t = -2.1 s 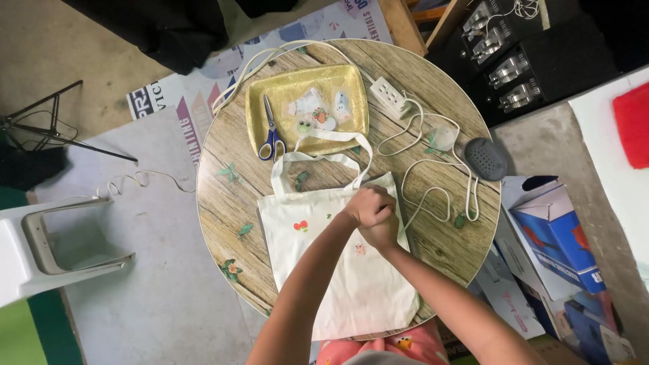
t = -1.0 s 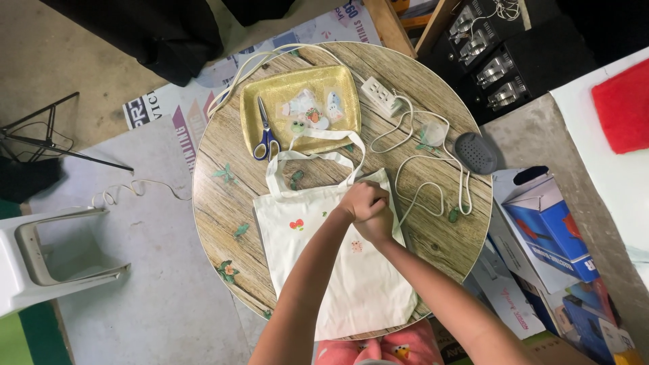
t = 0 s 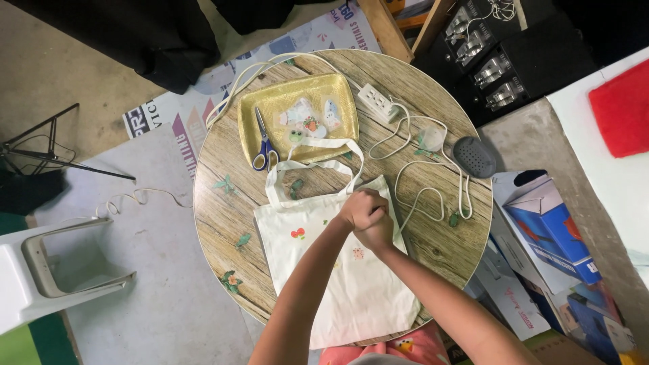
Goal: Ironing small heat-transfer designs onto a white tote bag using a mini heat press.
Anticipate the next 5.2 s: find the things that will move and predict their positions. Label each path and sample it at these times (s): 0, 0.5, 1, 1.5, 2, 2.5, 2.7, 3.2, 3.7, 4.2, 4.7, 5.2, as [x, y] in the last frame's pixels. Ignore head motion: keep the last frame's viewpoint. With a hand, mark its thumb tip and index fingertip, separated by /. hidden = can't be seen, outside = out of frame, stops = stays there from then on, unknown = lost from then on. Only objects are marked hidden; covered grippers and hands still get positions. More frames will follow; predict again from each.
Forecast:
white and blue mini heat press: hidden hidden hidden hidden [357, 211] [388, 214] [397, 213] [395, 216] [390, 216] stops
left hand: [382, 212]/[383, 211] [383, 215]/[384, 214] [380, 210]/[382, 208] [384, 210]/[386, 209] [350, 195]/[359, 192] [361, 232]/[357, 222] [366, 232]/[361, 220] [362, 220]/[360, 213] [359, 211]/[361, 205] [357, 214]/[357, 211] [359, 210]/[362, 201] [361, 211]/[361, 206]
right hand: [354, 219]/[360, 212] [355, 222]/[363, 215] [357, 223]/[364, 216] [355, 215]/[361, 208] [350, 210]/[356, 196] [383, 211]/[390, 194] [393, 213]/[400, 193] [391, 215]/[397, 197] [386, 216]/[392, 198] stops

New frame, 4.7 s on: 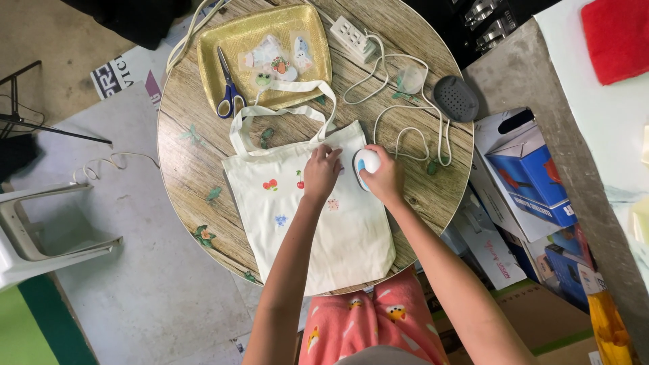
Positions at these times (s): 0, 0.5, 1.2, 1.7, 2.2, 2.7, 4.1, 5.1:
left hand: [338, 162]/[340, 152] [339, 162]/[339, 157] [335, 170]/[333, 169] [333, 173]/[330, 172] [331, 172]/[329, 170] [332, 169]/[330, 162] [351, 161]/[355, 159] [346, 161]/[350, 162]
right hand: [362, 167]/[367, 147] [362, 167]/[366, 147] [361, 167]/[366, 149] [361, 169]/[366, 150] [361, 168]/[366, 150] [360, 169]/[366, 150] [332, 170]/[336, 162] [327, 168]/[332, 160]

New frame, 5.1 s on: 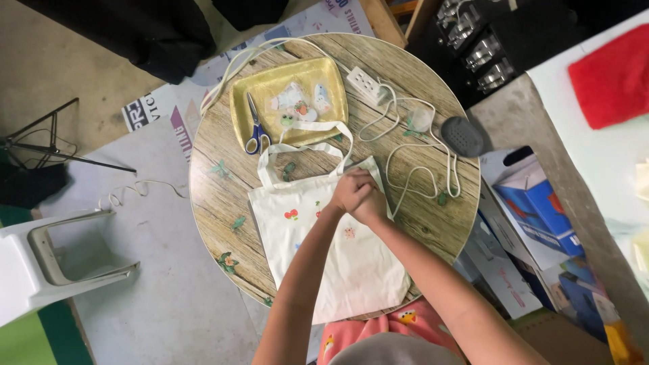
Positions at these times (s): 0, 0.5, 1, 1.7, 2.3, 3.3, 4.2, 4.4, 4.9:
left hand: [369, 189]/[372, 190] [366, 192]/[371, 192] [365, 189]/[370, 190] [368, 184]/[373, 185] [367, 181]/[373, 181] [369, 167]/[370, 165] [373, 182]/[372, 180] stops
right hand: [348, 195]/[352, 188] [347, 202]/[352, 193] [347, 201]/[353, 192] [349, 199]/[354, 192] [354, 201]/[355, 193] [361, 192]/[362, 186] [361, 207]/[365, 204] stops

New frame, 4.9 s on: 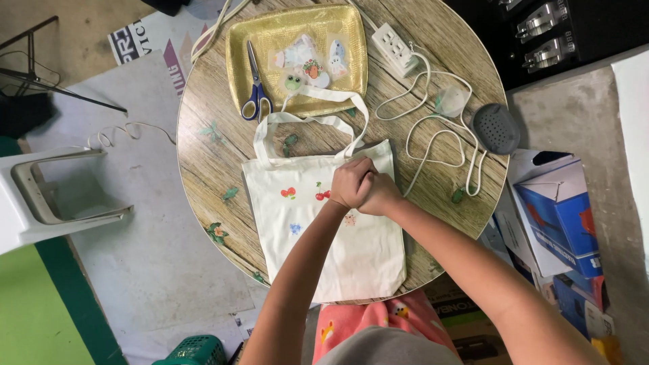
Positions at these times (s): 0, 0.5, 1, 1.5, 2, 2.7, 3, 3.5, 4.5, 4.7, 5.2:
right hand: [359, 198]/[363, 195] [360, 197]/[364, 195] [358, 196]/[362, 194] [356, 200]/[359, 193] [355, 199]/[359, 193] [357, 198]/[361, 193] [359, 198]/[363, 193] [359, 199]/[362, 193] [357, 198]/[360, 192] [356, 199]/[359, 192] [358, 196]/[351, 182]

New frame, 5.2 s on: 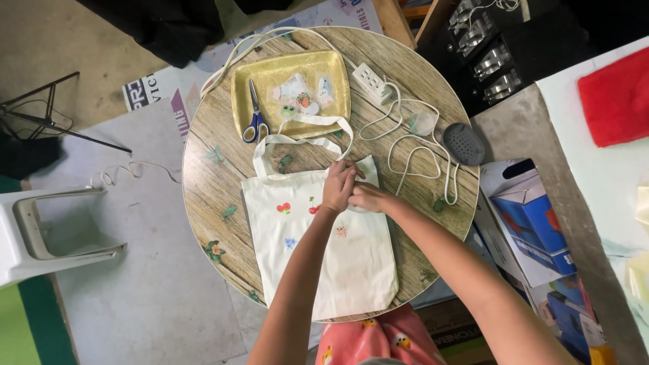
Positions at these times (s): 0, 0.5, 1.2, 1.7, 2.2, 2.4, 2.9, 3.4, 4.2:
right hand: [349, 200]/[342, 190] [349, 185]/[353, 182] [344, 188]/[345, 178] [344, 187]/[347, 177] [344, 188]/[346, 179] [346, 189]/[347, 181] stops

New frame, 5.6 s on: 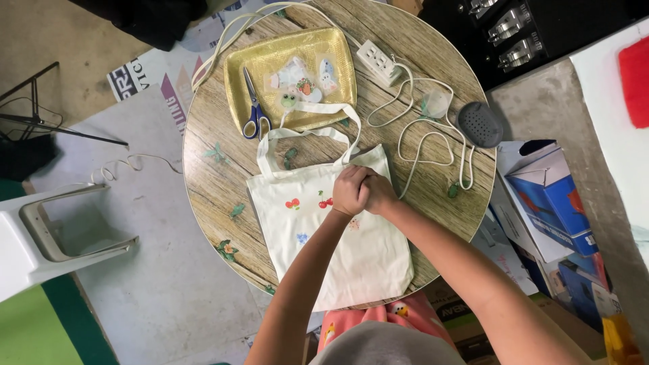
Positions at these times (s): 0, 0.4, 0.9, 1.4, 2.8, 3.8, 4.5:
left hand: [367, 185]/[372, 175] [368, 184]/[373, 174] [369, 178]/[373, 171] [370, 172]/[377, 166] [377, 183]/[381, 171] [370, 187]/[375, 177] [368, 189]/[374, 178]

